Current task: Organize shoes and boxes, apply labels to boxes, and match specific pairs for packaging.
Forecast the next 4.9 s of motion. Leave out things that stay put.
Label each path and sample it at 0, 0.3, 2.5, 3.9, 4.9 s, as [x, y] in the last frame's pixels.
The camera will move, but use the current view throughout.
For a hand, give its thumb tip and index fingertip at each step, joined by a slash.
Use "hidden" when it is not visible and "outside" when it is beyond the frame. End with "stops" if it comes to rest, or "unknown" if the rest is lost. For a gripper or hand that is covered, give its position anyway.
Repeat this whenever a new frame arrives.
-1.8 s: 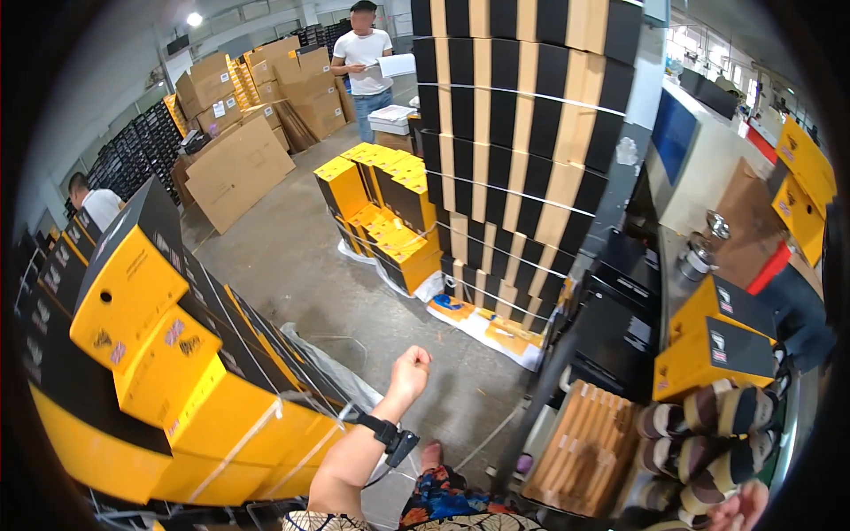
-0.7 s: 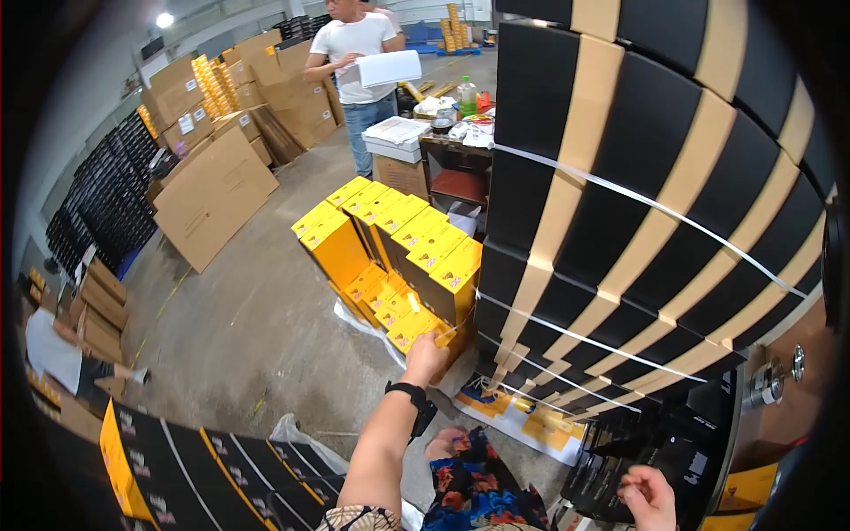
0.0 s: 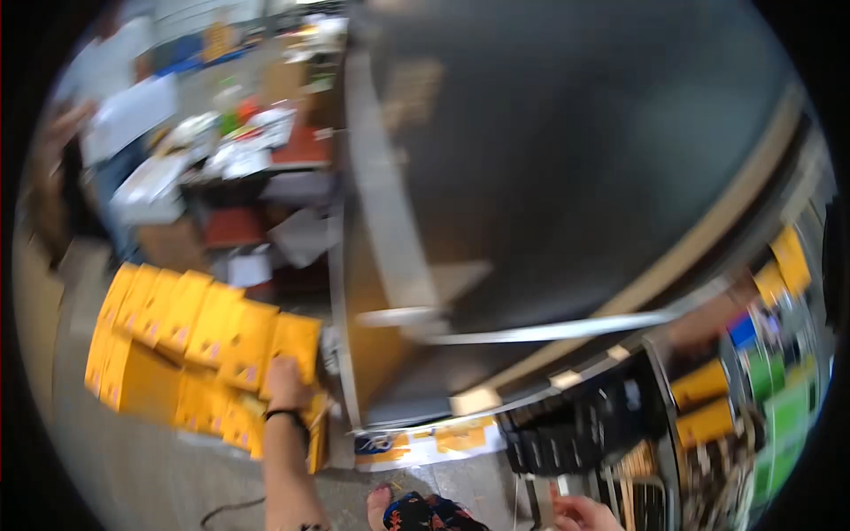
yellow and black shoe box: [292, 352] hidden [805, 393] [762, 414] [758, 413]
white barcode label: hidden hidden [778, 437] [759, 420] [752, 417]
left hand: [304, 384]/[289, 365] [332, 392]/[325, 367] [797, 396]/[808, 385] [755, 417]/[750, 412] [748, 411]/[748, 407]
right hand: [559, 522]/[558, 505] [542, 528]/[543, 507] unknown

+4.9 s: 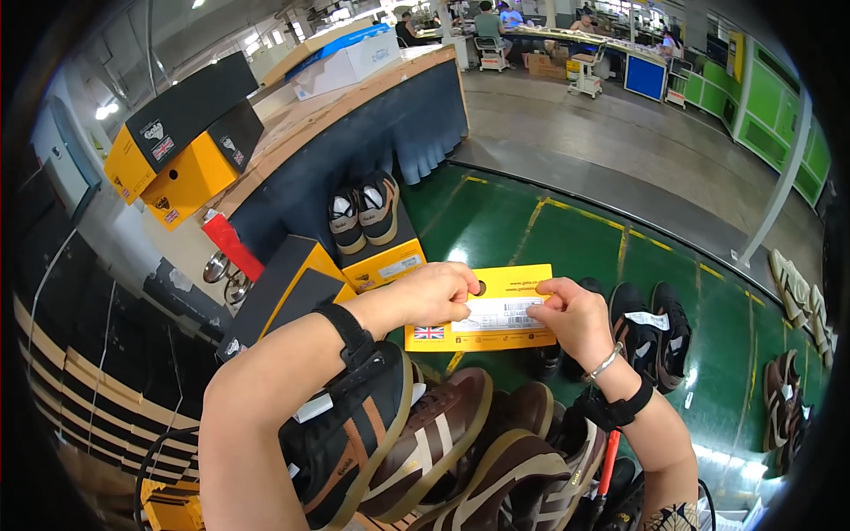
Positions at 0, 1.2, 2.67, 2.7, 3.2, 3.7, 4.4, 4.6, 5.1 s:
yellow and black shoe box: [485, 308] [459, 305] [506, 267] [468, 322] stops
white barcode label: [498, 313] [472, 311] [484, 339] stops
pair of all-black sneakers: [564, 352] [564, 352] [598, 273] [585, 269] [508, 276] [481, 266] stops
yellow and black shoe box: [308, 299] [308, 299] [308, 299] [308, 299] [308, 299] [308, 299] [299, 339] [303, 332] [295, 324]
red air blow gun: [610, 458] [610, 458] [610, 458] [610, 458] [610, 458] [610, 458] [596, 434] [623, 430] [679, 419]
left hand: [464, 314]/[445, 310] [442, 292]/[444, 269] [440, 287]/[454, 271] [436, 282]/[446, 262] [202, 367]/[196, 346] [257, 422]/[242, 384] [262, 436]/[243, 390] [256, 435]/[238, 390] [257, 422]/[236, 385]
right hand: [533, 309]/[543, 292] [463, 358]/[457, 318] [604, 280]/[602, 260] [594, 279]/[592, 258] [525, 316]/[513, 298] [623, 448]/[633, 421] [590, 460]/[601, 435] [606, 460]/[612, 445] [648, 447]/[658, 427]

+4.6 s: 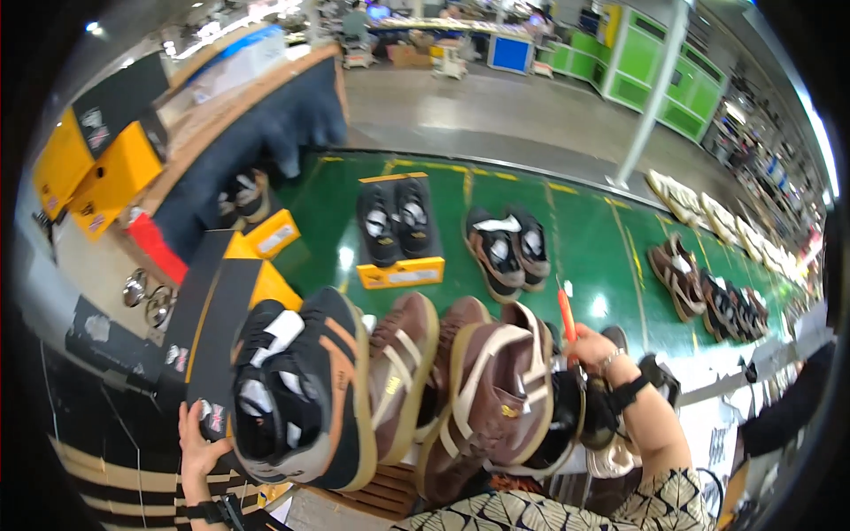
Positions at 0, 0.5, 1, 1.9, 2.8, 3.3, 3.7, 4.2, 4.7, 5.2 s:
yellow and black shoe box: [242, 325] [246, 313] [175, 336] [161, 241] [378, 167] [410, 165] [471, 218] [513, 224] [521, 227] [503, 219]
red air blow gun: [567, 316] [611, 268] [474, 210] [545, 249] [578, 339] stops
pair of black sneakers with tan stripes: [506, 248] [506, 248] [506, 248] [506, 248] [506, 248] [504, 231] [592, 242] [610, 256] stops
white barcode label: [498, 226] [498, 226] [498, 226] [498, 226] [498, 226] [498, 226] [498, 226] [599, 239] [592, 245] [613, 182]
left hand: [229, 447]/[196, 405] [225, 434]/[192, 400] [152, 385]/[131, 350] [71, 289]/[53, 247] [451, 111]/[423, 53] [476, 115]/[444, 72] [537, 207]/[532, 168] [518, 201]/[510, 166] [520, 200]/[510, 181] [501, 189]/[499, 173]
right hand: [564, 353]/[563, 341] [597, 307]/[597, 294] [481, 248]/[483, 243] [539, 273]/[544, 272] [550, 298]/[557, 296] [492, 275]/[486, 270] [595, 295]/[588, 287] [606, 267]/[605, 267] [599, 252]/[599, 252] [621, 192]/[621, 193]

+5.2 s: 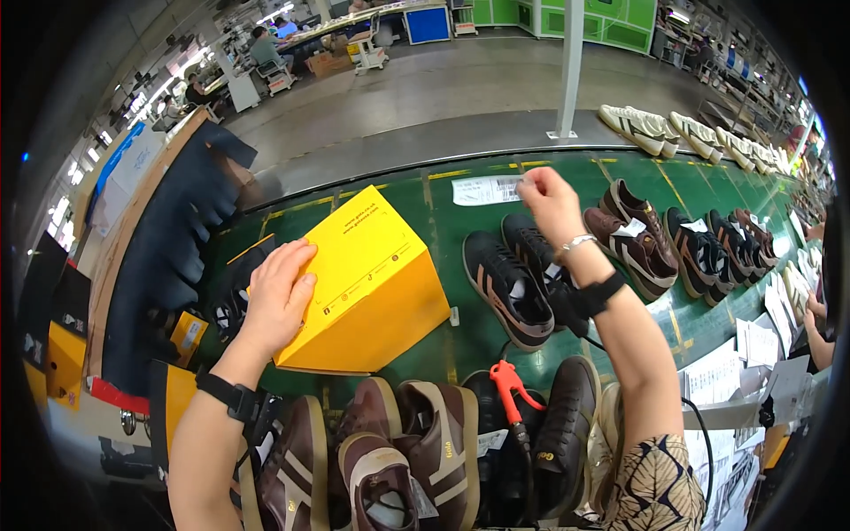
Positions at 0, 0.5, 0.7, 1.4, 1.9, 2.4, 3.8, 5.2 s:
yellow and black shoe box: [361, 285] [376, 305] [375, 301] [364, 306] [357, 296] [350, 313] [346, 281] [304, 350]
red air blow gun: [509, 389] [509, 389] [509, 389] [509, 389] [509, 389] [509, 389] [509, 389] [514, 326]
pair of black sneakers with tan stripes: [525, 281] [525, 281] [525, 281] [525, 281] [525, 281] [510, 285] [429, 234] [296, 278]
white barcode label: [487, 190] [397, 292] [404, 288] [395, 294] [389, 280] [363, 333] stops
left hand: [311, 284]/[310, 256] [356, 331]/[341, 324] [356, 331]/[338, 334] [346, 336]/[327, 340] [316, 319]/[313, 288] [329, 391]/[312, 304] [372, 379]/[365, 362] [255, 519]/[250, 519]
right hand: [520, 185]/[522, 185] [421, 274]/[427, 267] [420, 268]/[429, 257] [417, 278]/[415, 243] [351, 384]/[323, 321] [513, 341]/[495, 313] [467, 252]/[449, 227] [533, 350]/[537, 320]

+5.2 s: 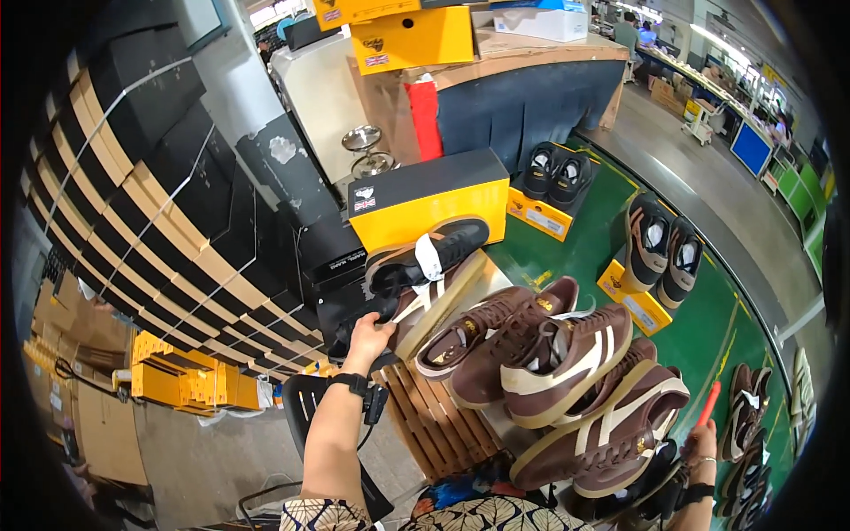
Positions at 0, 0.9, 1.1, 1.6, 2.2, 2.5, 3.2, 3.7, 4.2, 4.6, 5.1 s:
red air blow gun: [709, 402] [731, 253] [732, 273] [676, 346] stops
black sneaker with orange stripes: [361, 332] [378, 308] [374, 321] [376, 323] [352, 323] [333, 309] [351, 361] [377, 419] [399, 401] [414, 394] [403, 421]
black sneaker with orange stripes and white tag: [428, 259] [428, 259] [428, 259] [428, 259] [438, 256] [424, 241] [412, 245] [415, 481] [475, 420] [454, 417] [449, 434]
left hand: [390, 323]/[375, 316] [366, 339]/[345, 332] [370, 343]/[357, 342] [375, 347]/[367, 346] [359, 340]/[350, 348] [343, 320]/[337, 329] [364, 380]/[357, 376] [395, 436]/[396, 442] [417, 424]/[411, 428] [426, 425]/[420, 421] [420, 323]/[408, 309]
right hand: [694, 427]/[706, 415] [706, 266]/[709, 285] [722, 288]/[723, 293] [701, 283]/[700, 283] [414, 258]/[414, 249] [427, 228]/[422, 222] [398, 229]/[371, 221] [404, 471]/[395, 471] [459, 444]/[452, 437] [435, 450]/[425, 440] [488, 314]/[483, 280]

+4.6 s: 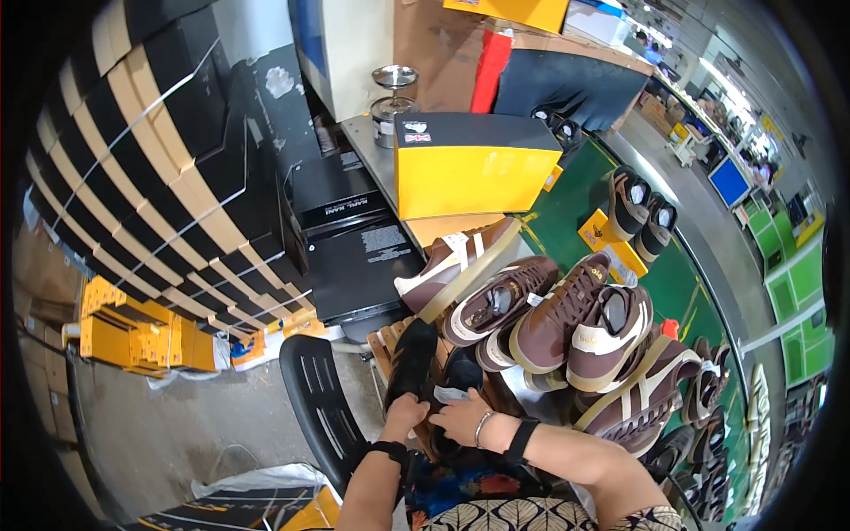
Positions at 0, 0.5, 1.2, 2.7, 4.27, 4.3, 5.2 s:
black sneaker with orange stripes: [412, 365] [412, 395] stops
black sneaker with orange stripes and white tag: [458, 392] [452, 410] stops
brown sneaker with cream stripes: [456, 269] [459, 265] [529, 247] [510, 302] stops
brown sneaker with cream stripes: [608, 337] [608, 337] [604, 336] [629, 350] [705, 346] [713, 353] outside
brown sneaker with cream stripes: [558, 315] [558, 315] [558, 315] [572, 310] [181, 351] [186, 346] [398, 456]
brown sneaker with cream stripes: [640, 396] [640, 396] [640, 396] [640, 396] [623, 444] [620, 452] outside
left hand: [422, 400]/[413, 396] [435, 286]/[418, 270] [509, 291]/[502, 284] [569, 341]/[538, 297] [165, 400]/[152, 329] [166, 389]/[155, 323] [313, 495]/[350, 410]
right hand: [450, 427]/[435, 417] [606, 271]/[598, 238] [588, 377]/[589, 343] [601, 437]/[618, 417] [702, 406]/[721, 376] [707, 413]/[726, 382] outside

